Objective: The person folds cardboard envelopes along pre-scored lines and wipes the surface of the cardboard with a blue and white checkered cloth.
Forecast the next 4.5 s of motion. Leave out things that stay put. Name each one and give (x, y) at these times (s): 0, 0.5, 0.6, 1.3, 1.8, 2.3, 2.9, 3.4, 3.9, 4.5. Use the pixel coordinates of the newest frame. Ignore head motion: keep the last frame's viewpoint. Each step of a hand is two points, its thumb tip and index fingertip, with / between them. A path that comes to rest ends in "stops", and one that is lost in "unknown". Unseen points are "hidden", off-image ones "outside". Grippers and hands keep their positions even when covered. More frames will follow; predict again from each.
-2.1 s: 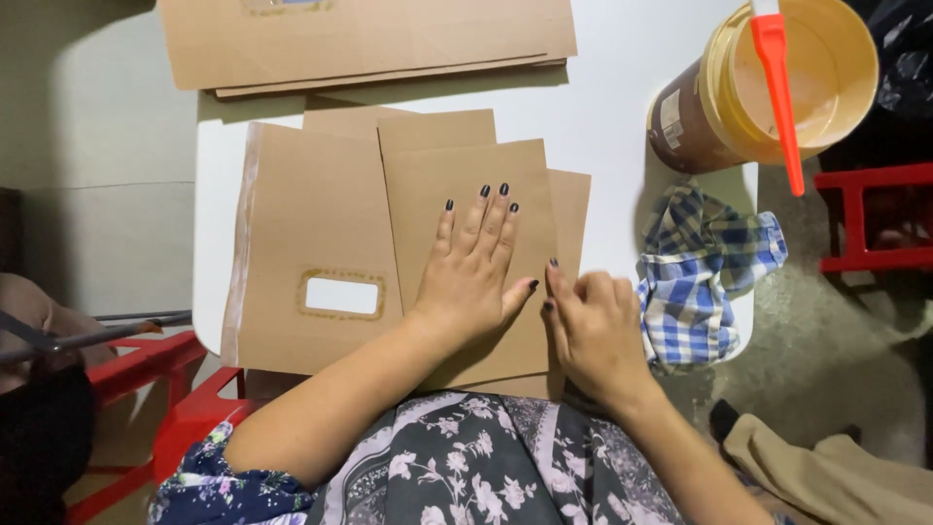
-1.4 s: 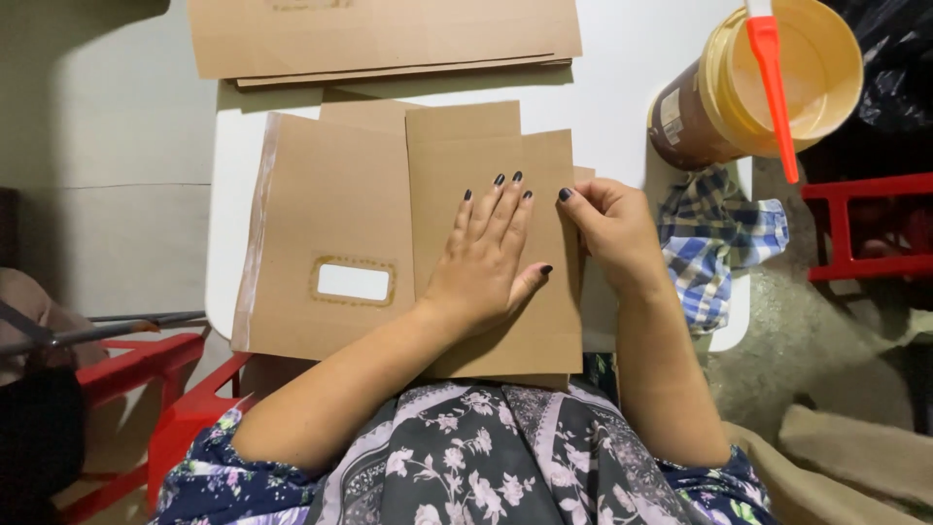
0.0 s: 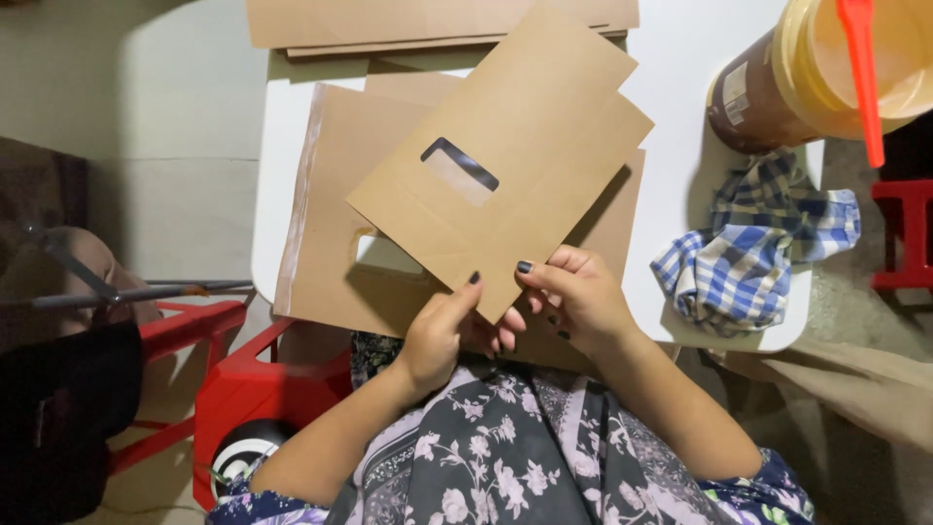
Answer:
folded brown window envelope: (499, 163) (502, 166) (503, 166) (517, 158) stops
left hand: (480, 275)/(523, 321) (506, 298)/(519, 332) (504, 298)/(520, 331) (537, 349)/(538, 345) (539, 268)/(531, 306) (543, 261)/(545, 292) (467, 256)/(471, 301) (508, 278)/(529, 263) (514, 300)/(537, 272) (489, 319)/(491, 279)
right hand: (525, 268)/(532, 279) (532, 259)/(542, 275) (538, 249)/(549, 273) (570, 281)/(574, 282) (601, 253)/(601, 300) (606, 263)/(605, 296) (621, 241)/(609, 289) (557, 275)/(554, 264) (550, 270)/(544, 266) (572, 264)/(570, 252)

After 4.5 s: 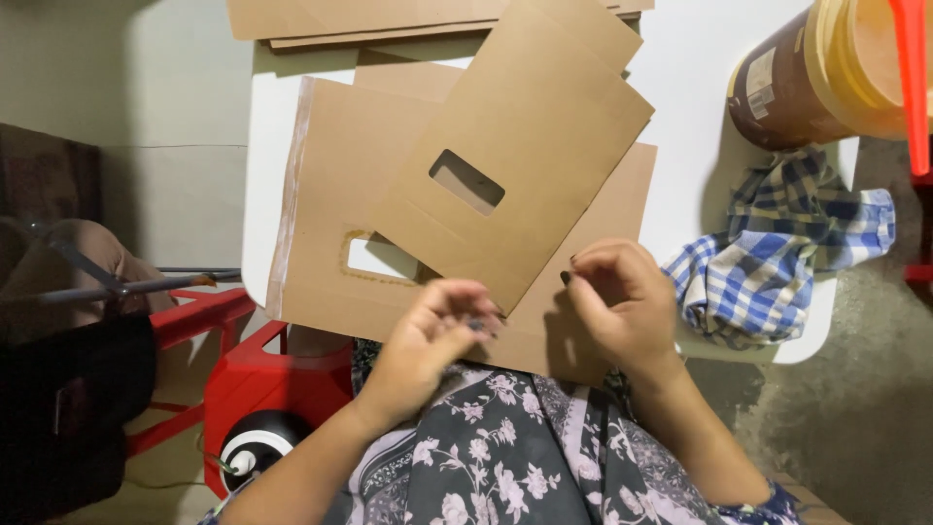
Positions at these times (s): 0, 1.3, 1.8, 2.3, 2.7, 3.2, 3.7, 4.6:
folded brown window envelope: (515, 155) (551, 189) (579, 215) (555, 279) (546, 289) (557, 289) (554, 291) (525, 219)
left hand: (479, 334)/(484, 290) (424, 281)/(341, 206) (566, 261)/(566, 261) (545, 257)/(540, 279) (557, 240)/(545, 269) (567, 240)/(546, 261) (579, 259)/(528, 286) (530, 347)/(524, 296)
right hand: (570, 274)/(568, 263) (652, 227)/(671, 211) (716, 285)/(814, 185) (736, 293)/(742, 285) (698, 284)/(701, 278) (672, 264)/(681, 252) (629, 275)/(639, 273) (537, 325)/(540, 299)

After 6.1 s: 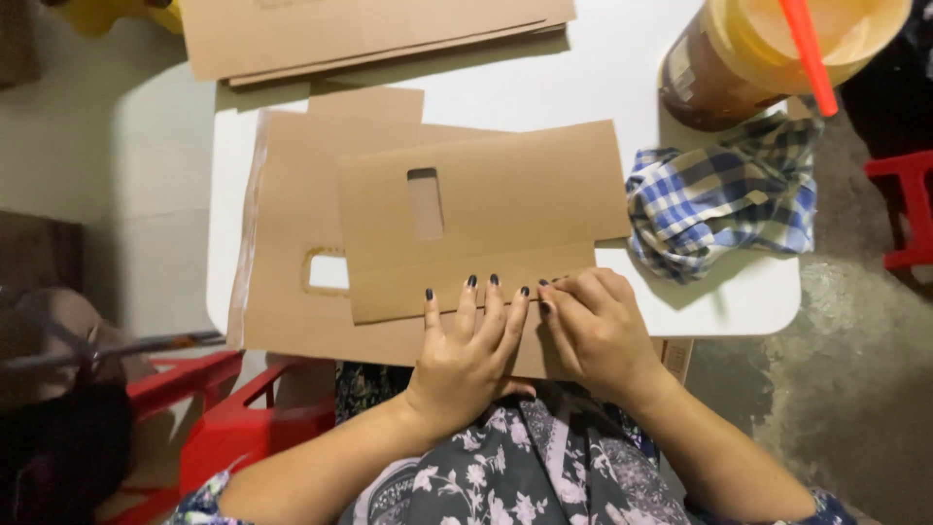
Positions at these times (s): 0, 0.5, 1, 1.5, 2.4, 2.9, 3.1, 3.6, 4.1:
folded brown window envelope: (484, 222) (477, 221) (478, 226) (475, 226) (477, 224) (476, 222) (471, 224) (461, 237) (653, 127)
left hand: (546, 381)/(522, 295) (536, 381)/(506, 299) (457, 401)/(402, 320) (438, 384)/(384, 320) (476, 387)/(452, 313) (495, 390)/(458, 310) (460, 359)/(434, 296) (335, 319)/(291, 255) (341, 337)/(301, 248)
right hand: (545, 303)/(545, 295) (577, 307)/(569, 290) (582, 308)/(578, 292) (580, 307)/(576, 291) (513, 339)/(524, 294) (485, 327)/(482, 306) (486, 321)/(487, 309) (480, 323)/(479, 277) (749, 245)/(733, 252)

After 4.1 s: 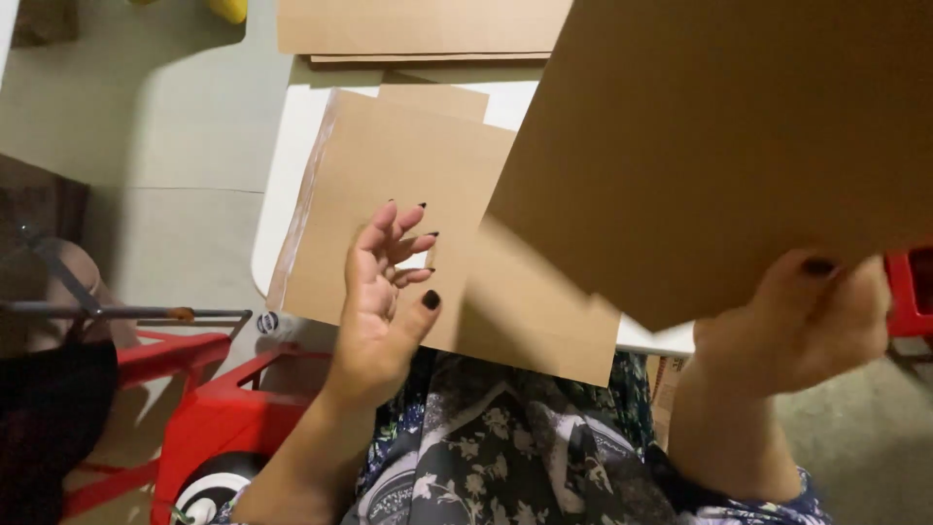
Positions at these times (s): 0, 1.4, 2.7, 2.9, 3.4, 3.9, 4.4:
folded brown window envelope: (722, 146) (508, 276) (517, 275) (517, 280) (523, 300) (530, 285) (545, 289)
left hand: (426, 294)/(390, 210) (578, 228)/(564, 177) (586, 220)/(570, 179) (582, 192)/(547, 143) (577, 167)/(561, 150) (601, 143)/(590, 148) (618, 130)/(607, 141)
right hand: (802, 258)/(787, 264) (592, 298)/(587, 280) (624, 369)/(608, 362) (638, 354)/(623, 353) (591, 254)/(587, 253) (602, 243)/(588, 251) (620, 230)/(604, 242)

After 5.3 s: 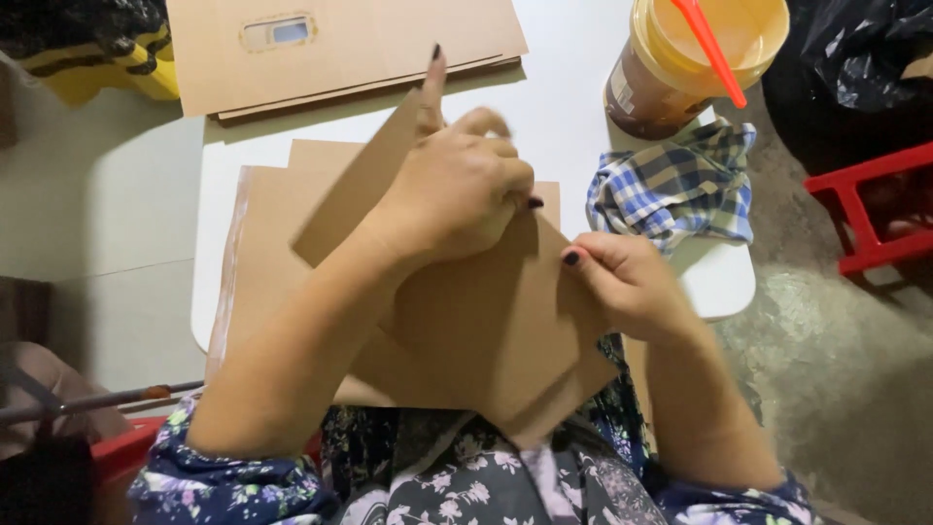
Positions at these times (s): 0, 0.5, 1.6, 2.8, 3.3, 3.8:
folded brown window envelope: (466, 277) (598, 336) (716, 379) (642, 368) (642, 368) hidden
unfolded brown envelope sheet with glue strip: (280, 262) (280, 262) (280, 262) (451, 256) (442, 265) (424, 257)
blue and white checkered cloth: (674, 190) (674, 190) (674, 190) (674, 190) (656, 215) (691, 241)
left hand: (515, 185)/(510, 203) (539, 274)/(525, 275) (709, 379)/(698, 361) (494, 388)/(510, 291) (502, 381)/(510, 290) (508, 378)/(506, 281)
right hand: (568, 254)/(581, 286) (741, 267)/(716, 273) (784, 438)/(778, 426) (793, 331)/(796, 319) (694, 219)/(693, 205) (730, 228)/(731, 219)

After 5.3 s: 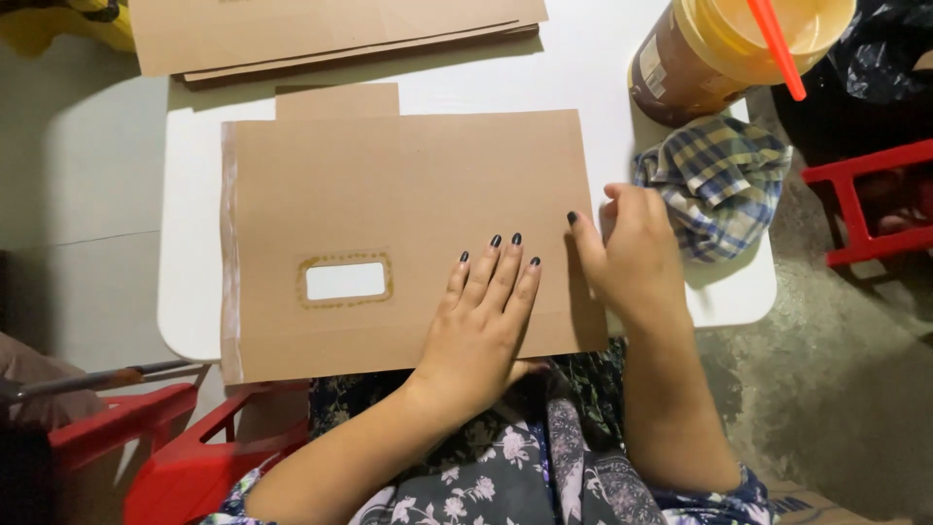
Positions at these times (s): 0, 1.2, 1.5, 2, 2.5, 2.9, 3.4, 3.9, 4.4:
left hand: (525, 373)/(536, 266) (546, 205)/(542, 149) (543, 203)/(544, 148) (551, 200)/(566, 150) (564, 195)/(577, 188) (563, 167)/(562, 162) (575, 117)/(556, 115) (564, 240)/(569, 181) (546, 292)/(554, 231)
right hand: (574, 220)/(604, 199) (567, 148)/(580, 148) (578, 181)/(591, 181) (583, 257)/(599, 241) (580, 286)/(605, 273) (597, 279)/(607, 311) (604, 281)/(611, 314) (593, 290)/(603, 303) (550, 255)/(565, 205)

